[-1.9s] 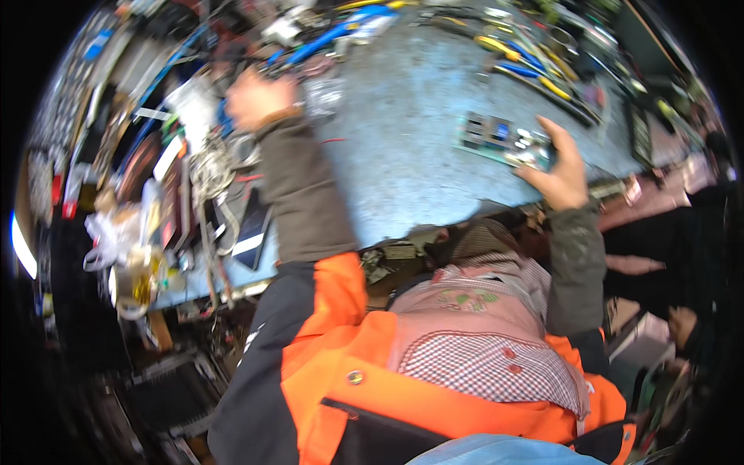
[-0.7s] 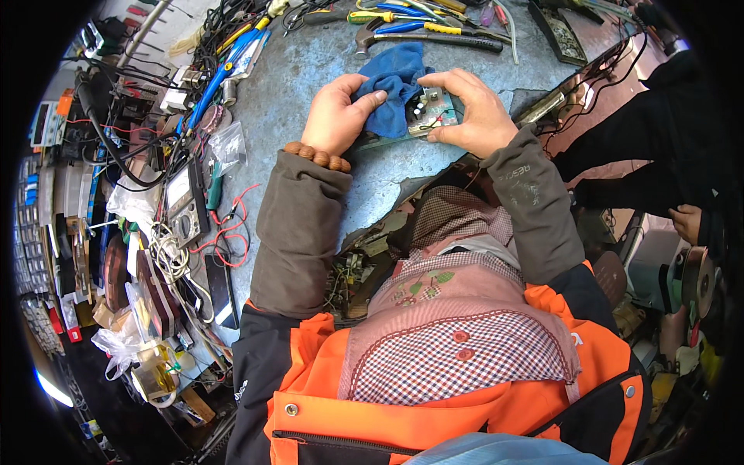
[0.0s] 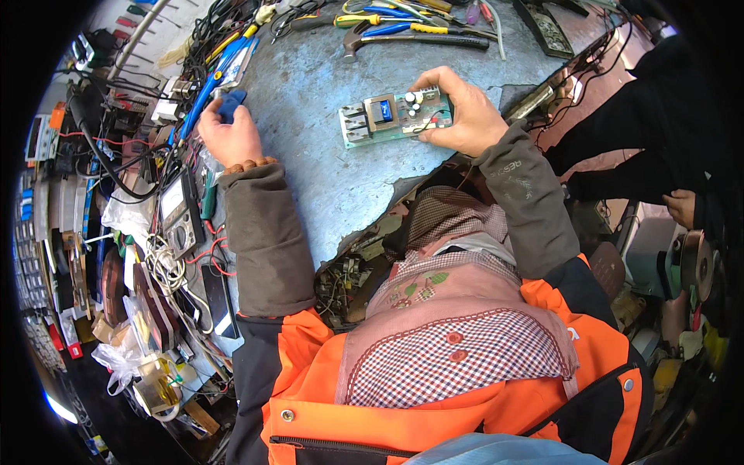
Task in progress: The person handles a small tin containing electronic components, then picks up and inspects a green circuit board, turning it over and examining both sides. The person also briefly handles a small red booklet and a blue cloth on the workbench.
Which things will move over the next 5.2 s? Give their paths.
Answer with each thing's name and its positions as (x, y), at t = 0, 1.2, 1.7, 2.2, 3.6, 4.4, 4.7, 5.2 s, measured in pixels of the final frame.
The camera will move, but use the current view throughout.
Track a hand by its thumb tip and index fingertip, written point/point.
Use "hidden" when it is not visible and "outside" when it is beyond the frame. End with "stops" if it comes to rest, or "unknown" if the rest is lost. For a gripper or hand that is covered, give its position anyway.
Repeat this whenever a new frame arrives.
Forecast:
green circuit board: (395, 117) (667, 198) (681, 196) hidden hidden hidden hidden hidden
blue cloth: (230, 106) (225, 125) (226, 128) (228, 124) (245, 113) (246, 111) (246, 109) (225, 131)
left hand: (236, 108)/(219, 102) (222, 131)/(210, 121) (223, 132)/(211, 134) (223, 123)/(207, 119) (249, 124)/(238, 123) (253, 122)/(242, 116) (254, 122)/(243, 116) (207, 135)/(179, 141)
right hand: (423, 133)/(420, 88) (660, 224)/(656, 191) (670, 233)/(661, 183) (608, 196)/(627, 203) (511, 206)/(515, 203) stops

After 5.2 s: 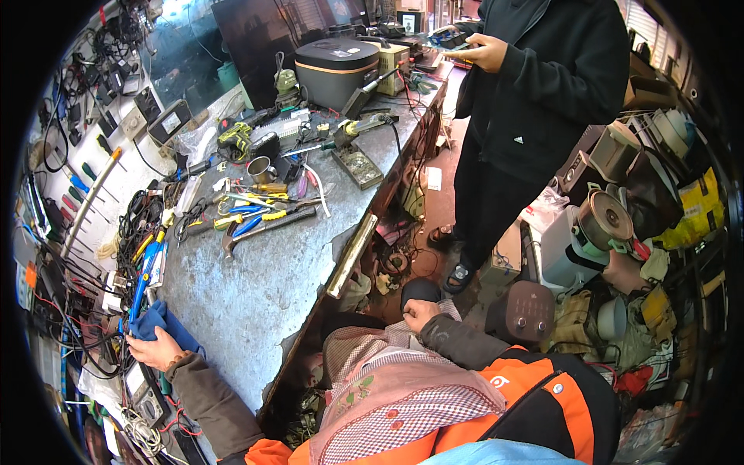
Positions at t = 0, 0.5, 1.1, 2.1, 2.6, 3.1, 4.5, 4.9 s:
black power cord with plug: (398, 142) (398, 142) (398, 142) (398, 142) (398, 142) (398, 142) (387, 301) (344, 299)
left hand: (148, 329)/(128, 333) (215, 305)/(212, 297) (217, 306)/(215, 301) (223, 307)/(219, 301) (223, 309)/(220, 302) (227, 307)/(223, 300) (271, 315)/(262, 289) (346, 297)/(359, 325)
right hand: (405, 315)/(407, 311) (405, 315)/(407, 311) (405, 315)/(407, 311) (406, 314)/(409, 311) (406, 314)/(408, 311) (358, 191)/(370, 170) (352, 316)/(345, 323) (367, 330)/(345, 306)

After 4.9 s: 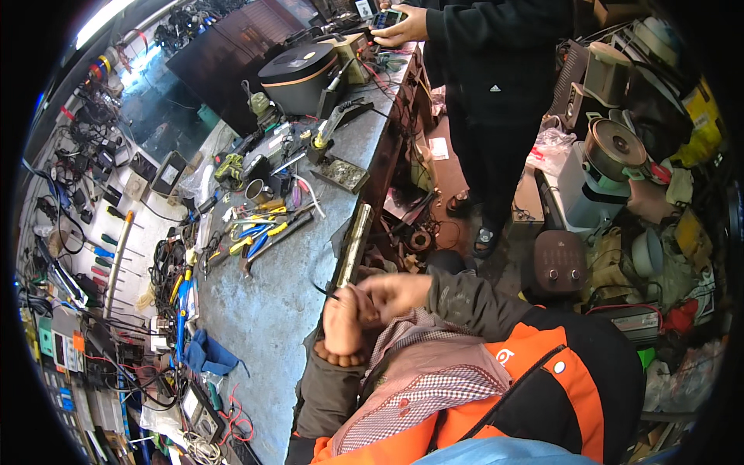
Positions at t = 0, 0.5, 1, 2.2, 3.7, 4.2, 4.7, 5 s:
black power cord with plug: (329, 293) (373, 266) (369, 293) (382, 297) (369, 247) (368, 249) hidden hidden
left hand: (345, 289)/(366, 312) (384, 306)/(395, 329) (393, 314)/(415, 335) (383, 312)/(381, 326) (224, 367)/(221, 363) (238, 363)/(235, 358) (251, 355)/(247, 349) (287, 320)/(258, 303)
right hand: (380, 316)/(358, 297) (429, 209)/(409, 221) (405, 250)/(380, 257) (446, 204)/(441, 215) (379, 249)/(377, 240) (382, 250)/(382, 239) (378, 247)/(377, 236) (338, 264)/(332, 260)

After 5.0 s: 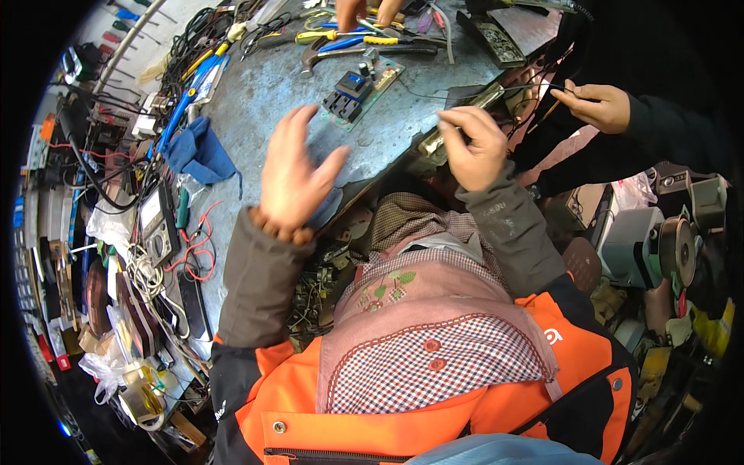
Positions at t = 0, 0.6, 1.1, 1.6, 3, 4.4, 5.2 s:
green circuit board: (362, 90) (318, 124) (327, 125) (330, 123) (325, 122) (321, 127) (319, 119)
left hand: (337, 148)/(310, 107) (280, 116)/(294, 125) (320, 157)/(302, 106) (314, 154)/(297, 113) (311, 147)/(295, 131) (271, 120)/(282, 123) (273, 120)/(281, 123)
right hand: (448, 122)/(445, 112) (368, 100)/(372, 80) (362, 109)/(357, 81) (354, 120)/(351, 83) (351, 132)/(350, 95) (361, 84)/(370, 87) (368, 95)/(370, 84)

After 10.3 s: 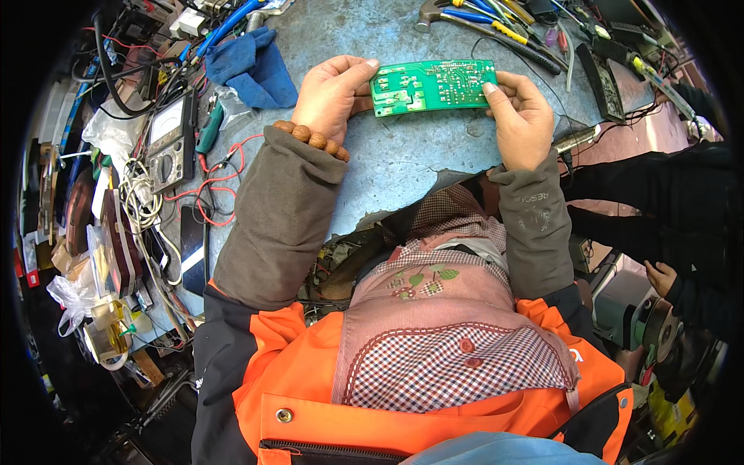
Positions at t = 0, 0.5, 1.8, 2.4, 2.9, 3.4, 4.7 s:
green circuit board: (434, 87) hidden (434, 86) (453, 81) (455, 91) (440, 94) (438, 89)

